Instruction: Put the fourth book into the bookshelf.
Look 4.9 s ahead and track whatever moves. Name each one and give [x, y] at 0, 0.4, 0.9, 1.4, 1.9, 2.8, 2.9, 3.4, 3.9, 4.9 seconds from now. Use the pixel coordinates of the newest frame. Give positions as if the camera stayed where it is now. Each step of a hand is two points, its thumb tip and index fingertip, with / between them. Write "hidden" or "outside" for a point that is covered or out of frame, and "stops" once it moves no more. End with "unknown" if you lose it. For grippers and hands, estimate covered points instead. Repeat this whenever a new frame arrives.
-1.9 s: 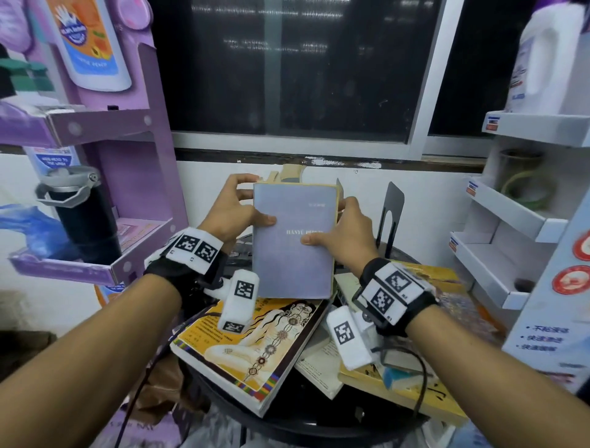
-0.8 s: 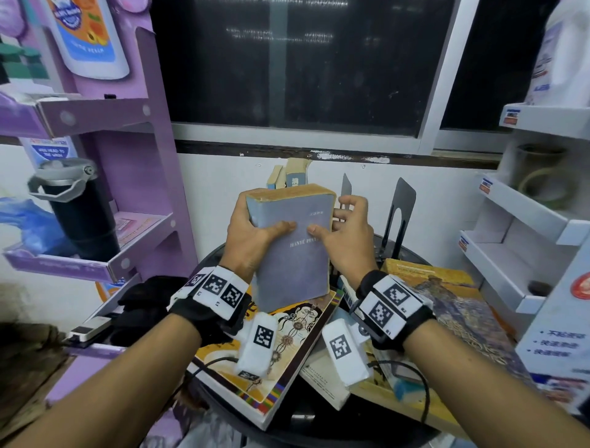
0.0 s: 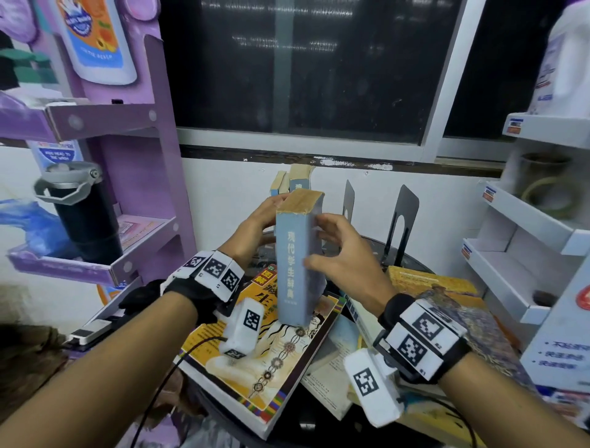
thick pale blue dictionary: [300, 257] [317, 258] [323, 257] [329, 253] [342, 227] [324, 216] [322, 217] [318, 225] [319, 219] [317, 216]
left hand: [287, 200]/[299, 195] [312, 206]/[310, 195] [321, 203]/[317, 198] [310, 190]/[311, 187] [300, 170]/[291, 164] [306, 175]/[302, 169] [305, 175]/[301, 170] [305, 175]/[300, 169] [302, 176]/[297, 169] [300, 175]/[296, 168]
right hand: [301, 258]/[314, 216] [302, 239]/[327, 213] [313, 232]/[338, 212] [328, 223]/[342, 214] [342, 202]/[355, 198] [311, 198]/[332, 195] [307, 201]/[330, 197] [297, 210]/[324, 204] [301, 237]/[322, 205] [299, 233]/[321, 201]

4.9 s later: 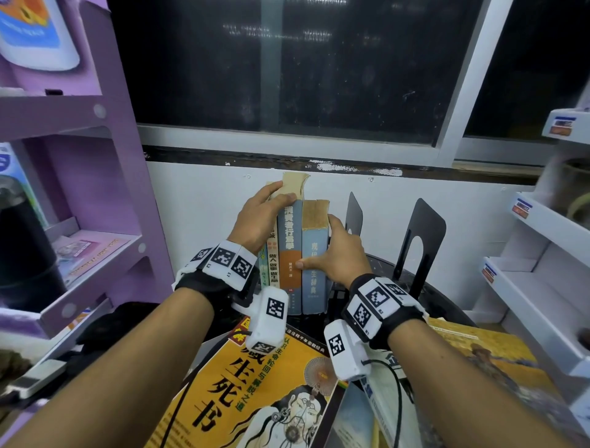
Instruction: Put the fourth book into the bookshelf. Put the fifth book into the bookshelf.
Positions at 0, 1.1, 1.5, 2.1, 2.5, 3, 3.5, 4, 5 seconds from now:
thick pale blue dictionary: [315, 256] [341, 267] [353, 272] stops
Simon & Schuster handbook with painted cover: [489, 365] [489, 365] [489, 365] outside outside [515, 404] [461, 334] [463, 340] [461, 370]
left hand: [293, 192]/[287, 182] [372, 227]/[376, 217] [436, 306]/[423, 308] [481, 368]/[411, 351] [454, 357]/[432, 341] [457, 325]/[436, 292] [426, 292]/[394, 228] [430, 264]/[398, 231] [421, 262]/[421, 236]
right hand: [291, 267]/[319, 222] [399, 278]/[406, 252] [491, 343]/[496, 305] [537, 427]/[521, 378] [525, 415]/[518, 370] [496, 324]/[531, 280] [456, 289]/[510, 221] [459, 290]/[548, 239] [431, 326]/[474, 235]

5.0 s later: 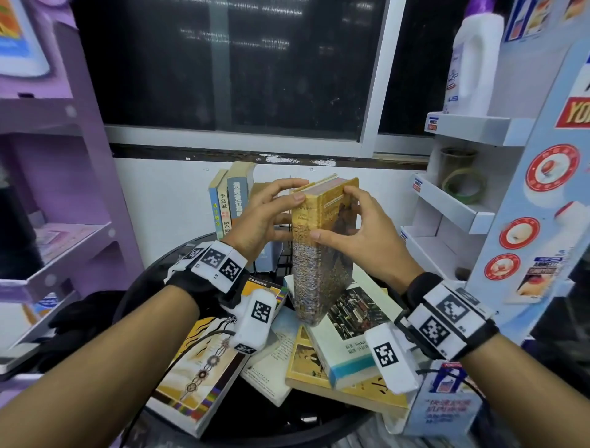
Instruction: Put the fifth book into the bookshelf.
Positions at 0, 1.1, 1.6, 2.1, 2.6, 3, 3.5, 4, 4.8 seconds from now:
Simon & Schuster handbook with painted cover: [323, 249] [352, 251] [346, 253] [324, 230] [309, 204] [308, 193] [301, 184] [291, 194] [285, 216]
left hand: [303, 195]/[309, 184] [341, 200]/[337, 176] [341, 197]/[328, 177] [278, 178]/[270, 161] [277, 189]/[258, 171] [272, 195]/[251, 173] [270, 190]/[244, 167] [266, 194]/[244, 167] [265, 193]/[241, 171]
right hand: [312, 232]/[343, 184] [351, 222]/[355, 186] [341, 208]/[353, 189] [324, 186]/[336, 175] [308, 168]/[321, 154] [310, 158]/[322, 149] [302, 146]/[315, 137] [292, 156]/[304, 153] [281, 183]/[297, 185]

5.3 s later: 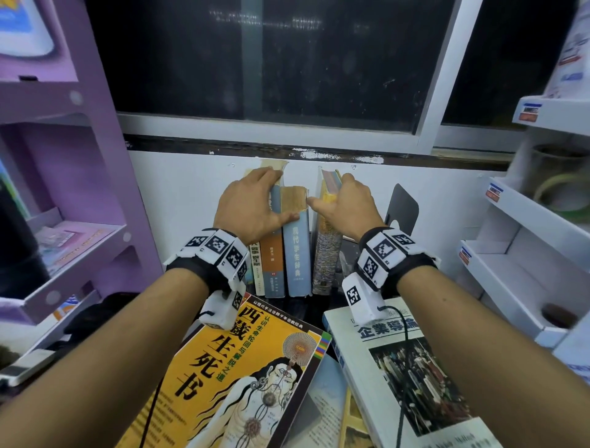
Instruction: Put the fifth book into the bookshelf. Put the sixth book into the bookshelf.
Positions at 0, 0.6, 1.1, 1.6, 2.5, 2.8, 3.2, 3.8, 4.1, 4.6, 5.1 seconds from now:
orange-yellow book with seated figure: [235, 374] [235, 374] [235, 374] [235, 374] [235, 374] [235, 374] [235, 374] [236, 376] [232, 374] [236, 342] [261, 269]
left hand: [300, 212]/[278, 171] [299, 215]/[279, 172] [301, 215]/[284, 172] [301, 216]/[283, 174] [281, 226]/[269, 182] [267, 264]/[250, 224] [245, 315]/[230, 288] [244, 330]/[227, 294] [239, 320]/[231, 306] [226, 280]/[224, 275] [219, 228]/[205, 187]
right hand: [309, 195]/[337, 185] [315, 239]/[334, 188] [309, 234]/[326, 193] [309, 235]/[328, 188] [317, 240]/[336, 208] [293, 284]/[315, 251] [263, 336]/[290, 304] [260, 353]/[296, 337] [258, 339]/[285, 305] [257, 295]/[278, 264] [262, 239]/[288, 194]

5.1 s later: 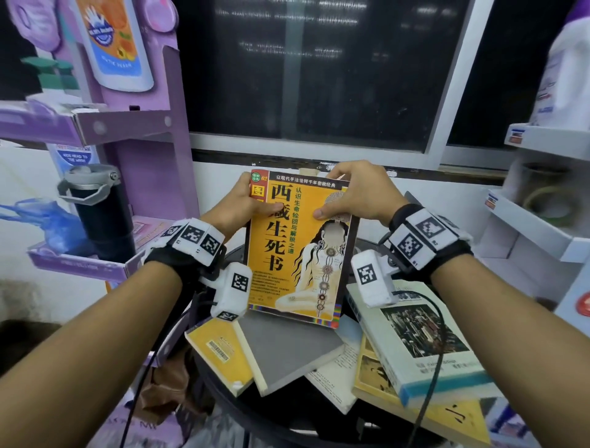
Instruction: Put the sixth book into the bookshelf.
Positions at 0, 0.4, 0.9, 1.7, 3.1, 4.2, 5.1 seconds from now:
orange-yellow book with seated figure: [299, 248] [293, 253] [288, 249] [296, 266] [336, 269] [405, 238] [381, 213]
left hand: [281, 206]/[271, 181] [276, 210]/[269, 192] [274, 203]/[266, 191] [278, 192]/[294, 191] [336, 193]/[338, 189] [358, 190]/[351, 180] [363, 191]/[344, 179]
right hand: [310, 212]/[327, 186] [307, 219]/[320, 183] [302, 214]/[322, 182] [283, 237]/[303, 185] [345, 217]/[345, 199] [418, 175]/[429, 165] [394, 171]/[399, 169]

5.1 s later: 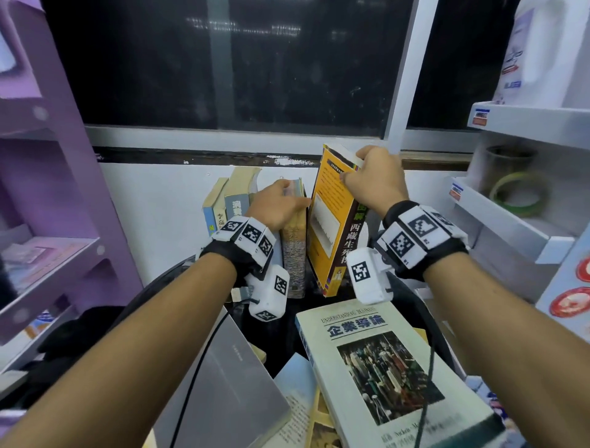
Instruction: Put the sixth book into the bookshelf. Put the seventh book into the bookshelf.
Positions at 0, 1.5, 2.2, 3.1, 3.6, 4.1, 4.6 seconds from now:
orange-yellow book with seated figure: [334, 222] [317, 233] stops
white and teal textbook with city photo: [387, 377] [387, 377] [387, 377] [387, 377] [387, 377] [377, 367] [376, 366]
left hand: [310, 196]/[288, 179] [308, 197]/[296, 190] [305, 196]/[291, 188] [299, 207]/[287, 189] [317, 264]/[303, 249] [327, 312]/[301, 303] [341, 330]/[310, 324]
right hand: [344, 169]/[351, 165] [305, 255]/[313, 208] [301, 251]/[307, 205] [317, 252]/[329, 215] [357, 298]/[368, 276] [375, 335]/[389, 313] [379, 345]/[392, 335]

